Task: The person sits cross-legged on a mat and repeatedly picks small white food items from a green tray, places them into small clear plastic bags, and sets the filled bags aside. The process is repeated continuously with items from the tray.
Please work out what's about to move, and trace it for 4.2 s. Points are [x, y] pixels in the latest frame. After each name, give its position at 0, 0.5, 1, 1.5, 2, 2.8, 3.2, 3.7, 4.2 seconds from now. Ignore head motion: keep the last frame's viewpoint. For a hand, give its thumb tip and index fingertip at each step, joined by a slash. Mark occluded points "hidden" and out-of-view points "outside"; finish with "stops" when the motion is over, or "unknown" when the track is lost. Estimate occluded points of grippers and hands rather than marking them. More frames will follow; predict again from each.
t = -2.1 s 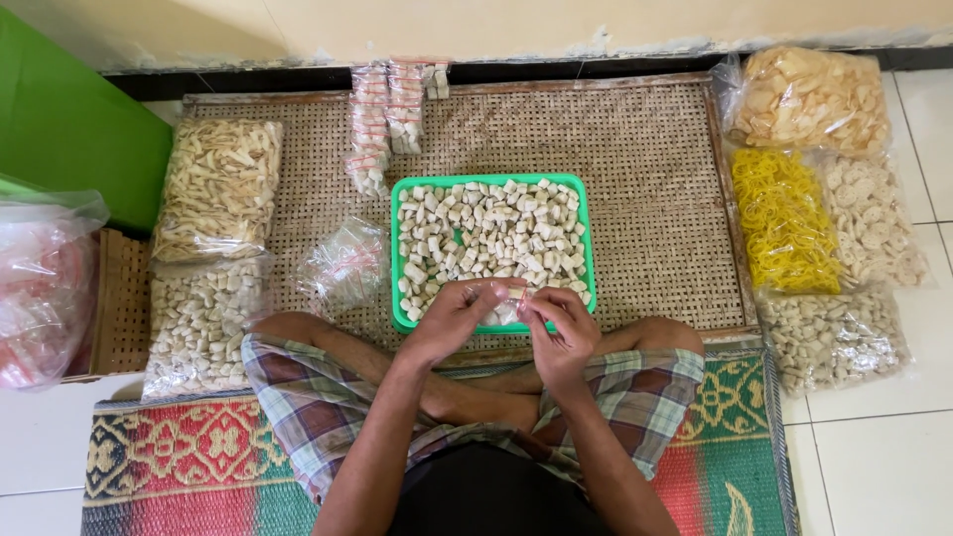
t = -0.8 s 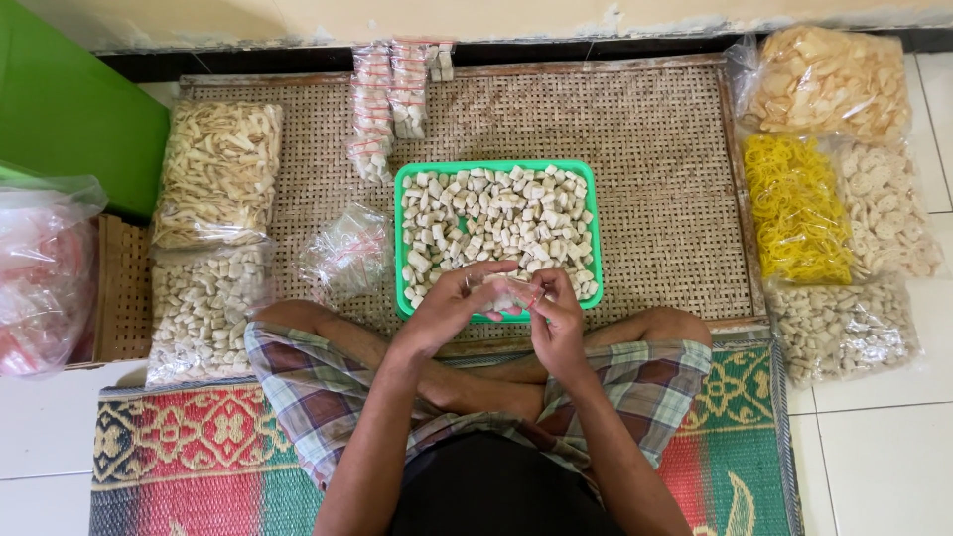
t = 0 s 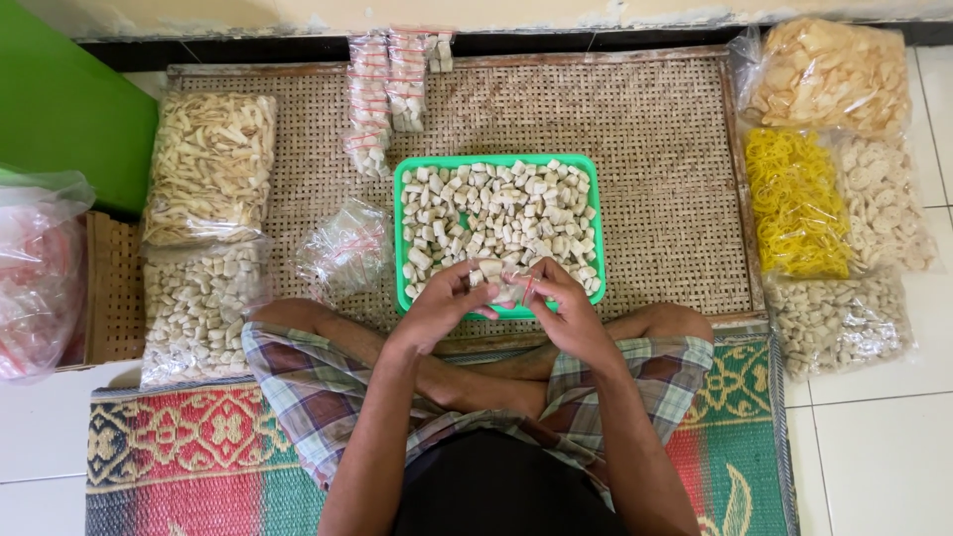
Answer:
small clear zip bag of white snacks: [499, 283] [486, 281] [413, 278] [412, 269] [490, 281] [519, 295] [512, 291] [496, 282] [428, 260]
left hand: [498, 286]/[499, 262] [479, 272]/[484, 264] [393, 263]/[409, 265] [384, 252]/[409, 256] [472, 258]/[490, 261] [541, 294]/[540, 276] [526, 280]/[526, 267] [507, 278]/[506, 255] [406, 245]/[416, 235]
right hand: [527, 296]/[504, 271] [523, 291]/[502, 272] [482, 259]/[475, 249] [466, 243]/[461, 232] [523, 284]/[524, 267] [549, 294]/[548, 289] [538, 298]/[532, 296] [530, 292]/[516, 274] [454, 291]/[450, 284]

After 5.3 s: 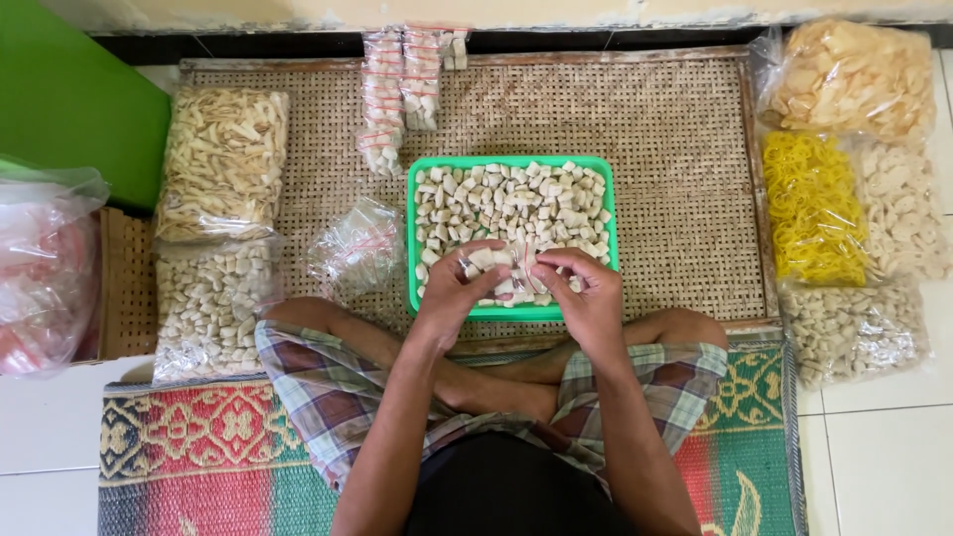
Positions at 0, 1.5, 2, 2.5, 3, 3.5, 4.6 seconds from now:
small clear zip bag of white snacks: [496, 270] [514, 280] [432, 256] [409, 255] [438, 261] [502, 275] [519, 290]
left hand: [507, 267]/[504, 240] [527, 286]/[531, 258] [452, 261]/[446, 239] [424, 255]/[415, 235] [457, 265]/[453, 242] [521, 284]/[516, 257] [535, 284]/[532, 272]
right hand: [533, 268]/[536, 258] [544, 297]/[536, 293] [528, 263]/[518, 253] [446, 286]/[453, 279] [498, 257]/[494, 239] [537, 286]/[534, 274] [542, 318]/[548, 295]

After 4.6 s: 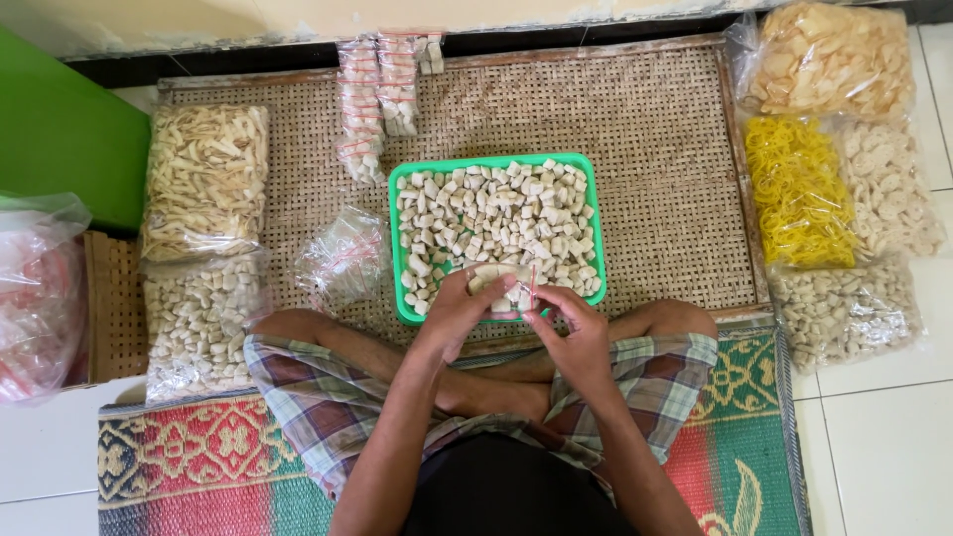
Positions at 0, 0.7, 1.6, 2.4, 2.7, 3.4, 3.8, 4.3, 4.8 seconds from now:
small clear zip bag of white snacks: [502, 287] [507, 291] [512, 293] [418, 279] [408, 280] [403, 276] [440, 275] [471, 290] [492, 295]
left hand: [516, 280]/[515, 268] [507, 306]/[506, 279] [524, 299]/[523, 286] [444, 285]/[437, 267] [427, 285]/[417, 266] [420, 284]/[414, 264] [468, 291]/[455, 259] [495, 313]/[484, 274] [528, 317]/[515, 279]
right hand: [526, 314]/[532, 290] [529, 320]/[535, 295] [546, 313]/[540, 304] [500, 267]/[499, 257] [476, 245]/[472, 238] [452, 246]/[453, 243] [488, 279]/[485, 264] [507, 289]/[503, 276] [527, 297]/[530, 283]

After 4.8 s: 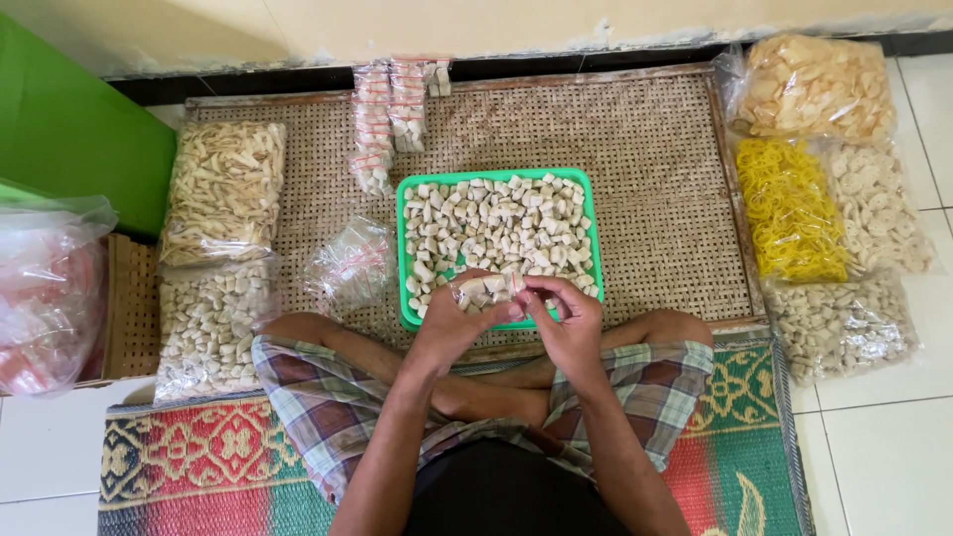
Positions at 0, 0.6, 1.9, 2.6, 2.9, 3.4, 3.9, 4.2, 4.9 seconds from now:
small clear zip bag of white snacks: [490, 292] [488, 316] [497, 309] [489, 286] [447, 180] [413, 139] [410, 141] [409, 138] [398, 167]
left hand: [524, 311]/[512, 278] [500, 301]/[506, 292] [509, 302]/[508, 277] [479, 301]/[472, 279] [412, 278]/[399, 267] [399, 302]/[382, 281] [402, 301]/[385, 279] [404, 305]/[386, 281] [369, 284]/[340, 265]
right hand: [523, 296]/[526, 281] [517, 308]/[517, 294] [514, 294]/[510, 278] [481, 266]/[475, 266] [459, 166]/[453, 163] [409, 132]/[408, 134] [412, 138]/[411, 140] [413, 130]/[401, 113] [490, 318]/[487, 311]

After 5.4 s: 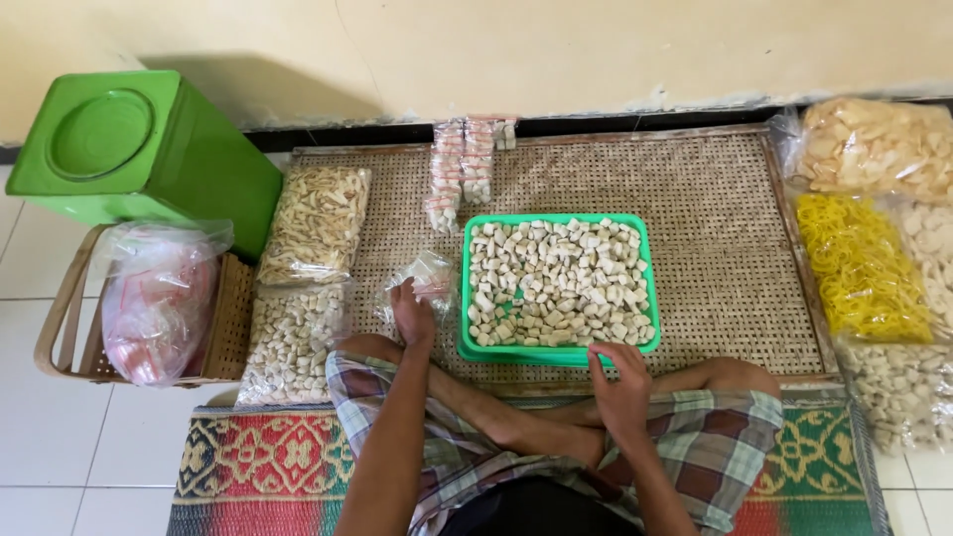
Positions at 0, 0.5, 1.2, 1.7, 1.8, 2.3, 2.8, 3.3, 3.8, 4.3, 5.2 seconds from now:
small clear zip bag: [424, 278] [465, 296] [547, 321] [531, 325] [530, 323] [546, 309] [528, 304] [499, 298] [512, 288] [512, 309] [524, 312]
left hand: [424, 301]/[414, 279] [453, 294]/[427, 273] [526, 337]/[535, 341] [527, 336]/[534, 339] [528, 334]/[534, 341] [537, 326]/[524, 294] [528, 321]/[532, 308] [504, 307]/[503, 301] [504, 298]/[501, 292] [534, 325]/[531, 315] [506, 321]/[509, 316]
right hand: [592, 353]/[588, 346] [555, 351]/[563, 331] [550, 335]/[582, 308] [532, 343]/[530, 333] [534, 342]/[531, 335] [545, 329]/[543, 331] [539, 317]/[539, 307] [495, 248]/[490, 232] [535, 282]/[539, 266] [537, 327]/[538, 325] [541, 343]/[538, 319]

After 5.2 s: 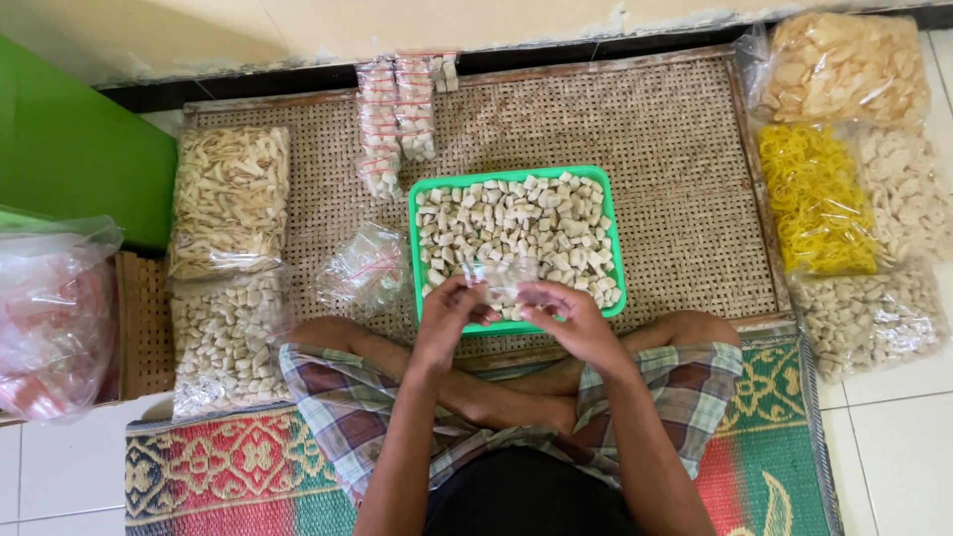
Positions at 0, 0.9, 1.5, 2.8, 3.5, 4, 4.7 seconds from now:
small clear zip bag: [500, 281] [394, 271] [448, 270] [521, 295] [518, 304] [505, 293] [435, 282]
small white snack piece: hidden hidden [509, 264] [512, 289] [506, 301] [483, 284] [427, 288]
left hand: [481, 292]/[483, 285] [386, 275]/[386, 285] [429, 273]/[429, 276] [525, 302]/[531, 294] [494, 290]/[525, 289] [467, 280]/[488, 277] [420, 265]/[428, 280]
right hand: [521, 314]/[516, 287] [443, 281]/[450, 271] [522, 274]/[520, 257] [535, 292]/[541, 289] [521, 293]/[538, 275] [534, 286]/[544, 273] [529, 321]/[523, 309]

